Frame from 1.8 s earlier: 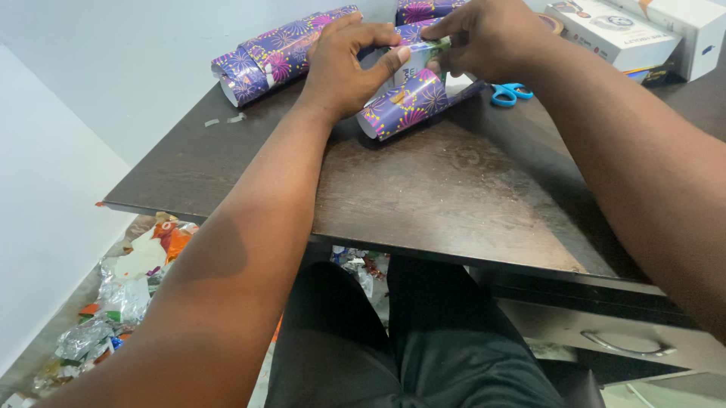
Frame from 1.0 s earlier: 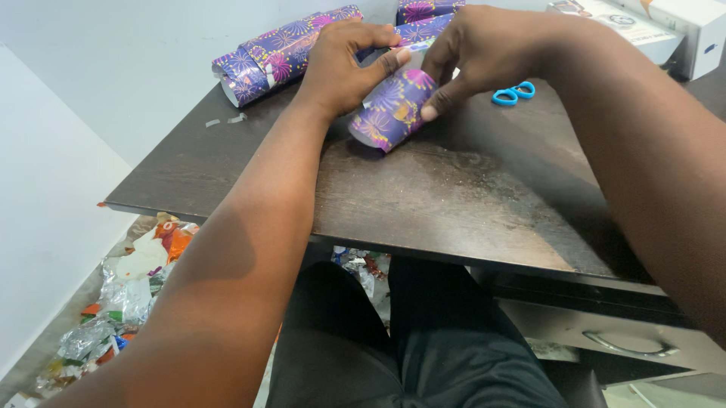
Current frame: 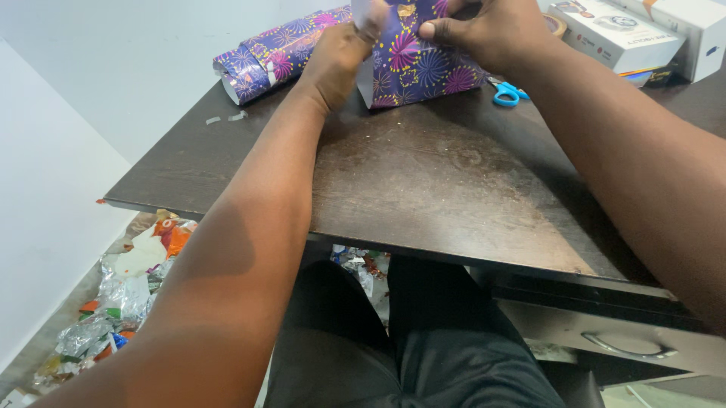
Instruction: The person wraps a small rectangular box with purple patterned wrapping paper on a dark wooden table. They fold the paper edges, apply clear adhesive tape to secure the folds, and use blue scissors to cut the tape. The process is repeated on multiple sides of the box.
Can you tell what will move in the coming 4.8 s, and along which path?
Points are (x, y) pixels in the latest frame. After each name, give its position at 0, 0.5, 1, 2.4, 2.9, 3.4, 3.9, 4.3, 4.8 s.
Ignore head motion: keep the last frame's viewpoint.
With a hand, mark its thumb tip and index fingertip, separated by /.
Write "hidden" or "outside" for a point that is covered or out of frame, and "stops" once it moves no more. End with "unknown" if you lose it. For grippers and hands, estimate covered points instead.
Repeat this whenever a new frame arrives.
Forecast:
purple patterned wrapping paper sheet: (417, 62) (416, 62) (413, 62) (410, 61) (411, 63) (411, 64) (407, 65) (401, 66) (400, 66)
left hand: (383, 20)/(376, 61) (385, 22)/(373, 62) (389, 21)/(371, 57) (385, 21)/(364, 59) (388, 29)/(387, 37) (384, 32)/outside (365, 28)/(353, 6) (357, 39)/(349, 16) (356, 36)/(352, 18)
right hand: (424, 32)/(448, 18) (453, 51)/(468, 31) (444, 67)/(456, 38) (442, 83)/(451, 58) (436, 61)/(457, 57) (429, 45)/(449, 26) (432, 43)/(437, 28) (435, 43)/(434, 37) (418, 53)/(435, 43)

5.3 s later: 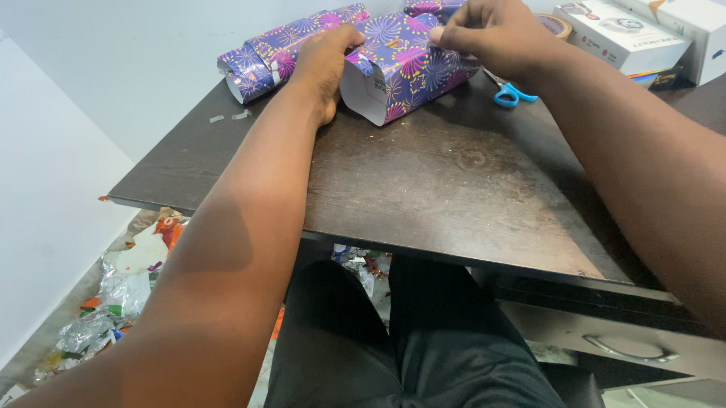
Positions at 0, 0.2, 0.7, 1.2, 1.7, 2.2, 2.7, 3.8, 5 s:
purple patterned wrapping paper sheet: (404, 68) (402, 69) (400, 73) (404, 74) (404, 73) (408, 74) (412, 120) (411, 104) (404, 98)
brown tape roll: (549, 28) (549, 28) (549, 28) (549, 28) (549, 28) (549, 28) (549, 28) (549, 28) (501, 18)
left hand: (358, 35)/(363, 39) (359, 35)/(364, 40) (358, 33)/(366, 41) (350, 26)/(364, 38) (327, 34)/(329, 73) (336, 55)/(346, 64) (343, 61)/(345, 79) (387, 82)/(382, 57) (370, 34)/(369, 38)
right hand: (434, 39)/(445, 44) (441, 68)/(440, 62) (440, 92)/(438, 67) (425, 54)/(435, 65) (422, 53)/(432, 60) (427, 52)/(433, 47) (460, 40)/(472, 65) (421, 74)/(421, 45) (508, 8)/(525, 13)

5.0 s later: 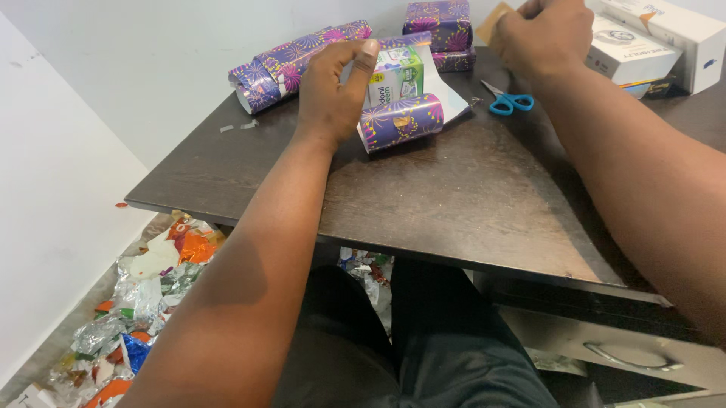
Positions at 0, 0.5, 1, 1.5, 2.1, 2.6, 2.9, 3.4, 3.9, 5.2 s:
brown tape roll: (499, 27) (489, 20) (462, 22) (450, 31) (449, 43) (443, 62) (445, 62) (449, 61) (446, 64) (455, 70)
blue scissors: (506, 101) (506, 101) (506, 101) (506, 101) (506, 101) (506, 101) (506, 98) (513, 60) (485, 18) hidden
left hand: (372, 47)/(372, 50) (403, 16)/(395, 9) unknown
right hand: (508, 17)/(524, 21) outside/(499, 7) outside outside/(464, 6) (444, 26)/(464, 27) (490, 41)/(506, 44) (507, 111)/(517, 87) (509, 66)/(522, 54) (505, 5)/(504, 21) unknown

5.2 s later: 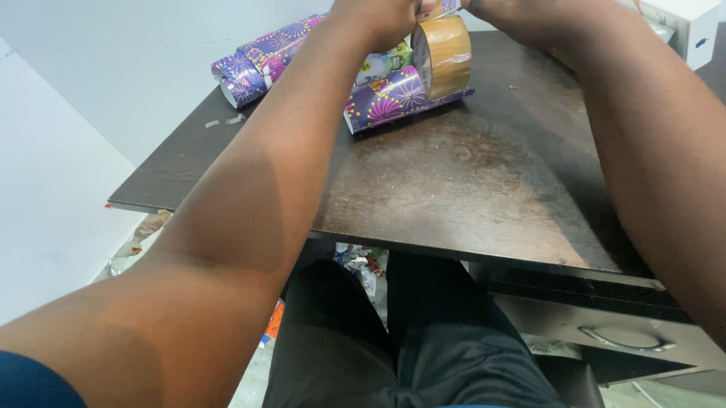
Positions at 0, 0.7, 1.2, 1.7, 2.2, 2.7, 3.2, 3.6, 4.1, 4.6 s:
brown tape roll: (441, 57) (441, 53) (441, 56) (442, 58) (447, 58) (450, 60) (489, 35) (516, 28) stops
blue scissors: hidden hidden (468, 1) outside (484, 35) (477, 77) stops
small piece of brown tape: hidden hidden hidden hidden hidden (407, 5) (379, 2) (399, 11) (402, 21) (389, 41)
left hand: (427, 7)/(417, 6) (429, 3)/(416, 6) (432, 5)/(418, 7) (432, 1)/(416, 8) (421, 16)/(416, 17) outside/(402, 15) outside (392, 12)/(385, 14) (340, 20)/(338, 1) (347, 24)/(345, 14)

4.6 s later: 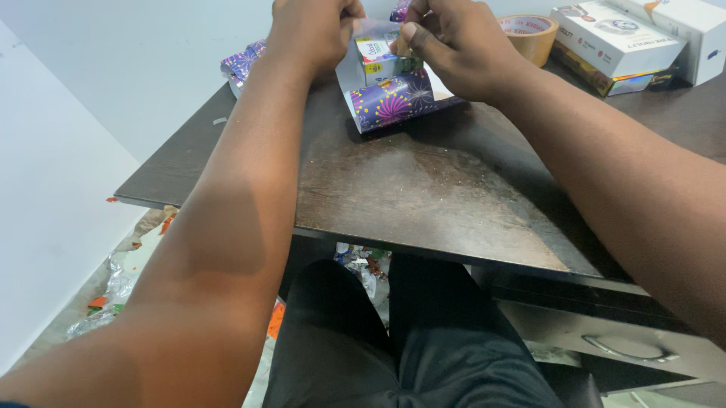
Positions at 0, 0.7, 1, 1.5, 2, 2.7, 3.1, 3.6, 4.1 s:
small piece of brown tape: (400, 43) (405, 41) (416, 22) (399, 42) (392, 50) (395, 48) (396, 47) hidden hidden
left hand: (359, 25)/(357, 15) (388, 64)/(377, 39) (389, 65)/(379, 47) (387, 66)/(380, 51) (386, 68)/(383, 51) (389, 70)/(372, 55) stops
right hand: (407, 29)/(411, 24) (413, 21)/(414, 27) (429, 9)/(436, 25) (398, 28)/(405, 34) (397, 48)/(406, 34) (396, 47)/(397, 41) (403, 68)/(396, 34) (398, 74)/(395, 49) (410, 84)/(393, 37)

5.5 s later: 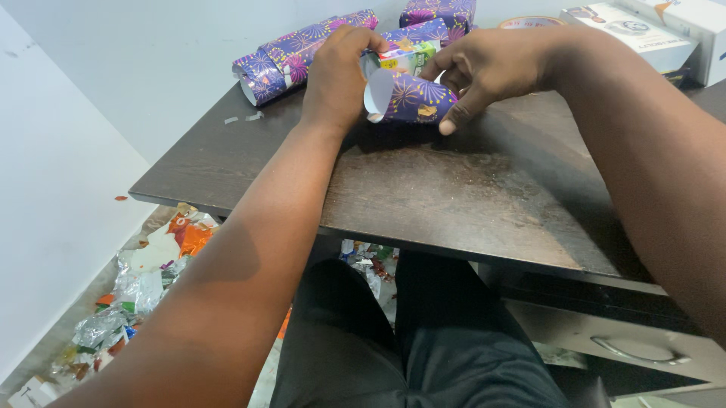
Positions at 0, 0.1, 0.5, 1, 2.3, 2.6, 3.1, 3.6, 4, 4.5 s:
small green and white box: (407, 60) (409, 54) hidden hidden hidden hidden hidden hidden hidden (385, 82)
purple patterned wrapping paper sheet: (411, 91) (410, 84) (413, 59) (416, 63) (408, 65) (409, 66) (411, 70) stops
left hand: (388, 64)/(381, 42) (380, 65)/(383, 40) (377, 65)/(388, 48) (389, 44)/(378, 69) (370, 28)/(370, 39) (371, 37)/(350, 21) (380, 44)/(341, 5) (360, 22)/(330, 24) (357, 21)/(353, 37) (350, 21)/(350, 34)
right hand: (444, 136)/(436, 74) (443, 127)/(437, 66) (433, 43)/(454, 16) (428, 20)/(446, 8) (427, 49)/(432, 45) (427, 45)/(430, 46) (425, 48)/(436, 47) (426, 50)/(436, 49) (428, 48)/(438, 45) (433, 45)/(442, 43)

